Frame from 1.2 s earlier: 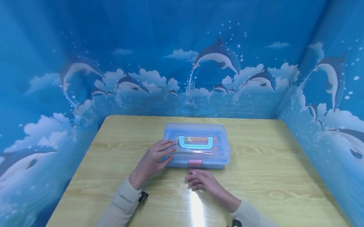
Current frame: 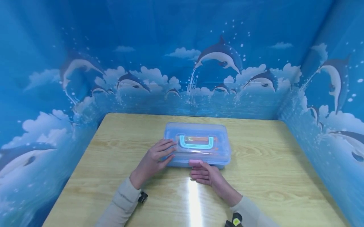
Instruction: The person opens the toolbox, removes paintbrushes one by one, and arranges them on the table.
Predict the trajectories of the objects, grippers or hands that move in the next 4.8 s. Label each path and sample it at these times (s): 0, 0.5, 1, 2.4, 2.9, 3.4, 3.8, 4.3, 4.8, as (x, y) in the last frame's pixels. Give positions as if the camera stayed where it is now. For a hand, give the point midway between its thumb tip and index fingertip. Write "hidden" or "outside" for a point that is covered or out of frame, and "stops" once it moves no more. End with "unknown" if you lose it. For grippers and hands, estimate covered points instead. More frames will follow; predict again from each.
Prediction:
right hand: (196, 164) (196, 163) (196, 163) (196, 164) (197, 166) (196, 172) (197, 175) stops

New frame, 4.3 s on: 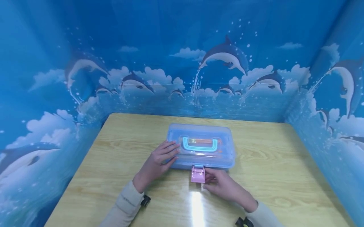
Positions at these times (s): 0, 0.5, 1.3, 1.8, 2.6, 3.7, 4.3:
right hand: (201, 180) (202, 178) (219, 158) (219, 155) (221, 156) (226, 157) (227, 156)

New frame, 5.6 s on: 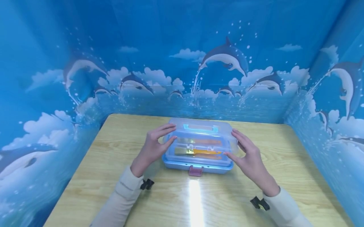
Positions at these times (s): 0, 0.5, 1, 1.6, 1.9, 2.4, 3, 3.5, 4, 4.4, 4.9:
left hand: (177, 134) (176, 134) (172, 152) (165, 171) (164, 176) (166, 175) (166, 176) stops
right hand: (228, 143) (230, 140) (230, 132) (232, 119) (230, 112) (230, 106) (232, 105) (230, 106) (226, 108) (226, 111) (225, 115)

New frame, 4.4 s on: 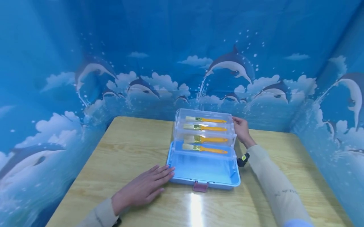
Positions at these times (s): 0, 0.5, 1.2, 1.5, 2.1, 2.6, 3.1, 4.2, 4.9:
right hand: (231, 117) (230, 121) (230, 125) (229, 124) (235, 125) (236, 127) (215, 145) (208, 149) (207, 150)

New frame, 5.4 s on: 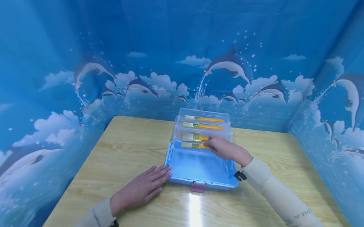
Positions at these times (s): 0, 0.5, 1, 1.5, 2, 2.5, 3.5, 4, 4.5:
orange-handled paintbrush: (203, 147) (204, 147) (203, 146) (203, 147) (204, 146) (205, 146) (208, 146) (210, 146) (215, 147)
right hand: (205, 148) (206, 148) (204, 148) (205, 148) (206, 148) (208, 148) (210, 148) (213, 149) (219, 151)

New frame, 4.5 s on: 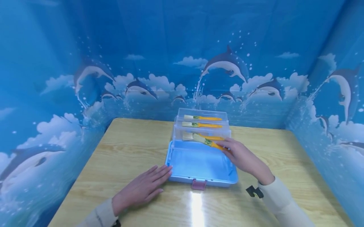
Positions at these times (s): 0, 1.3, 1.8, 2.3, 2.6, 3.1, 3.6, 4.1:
orange-handled paintbrush: (214, 145) (223, 148) (229, 148) (236, 150) (237, 150) (240, 150) (245, 150) (245, 151)
right hand: (218, 149) (227, 152) (232, 152) (237, 154) (239, 155) (241, 155) (245, 155) (246, 155)

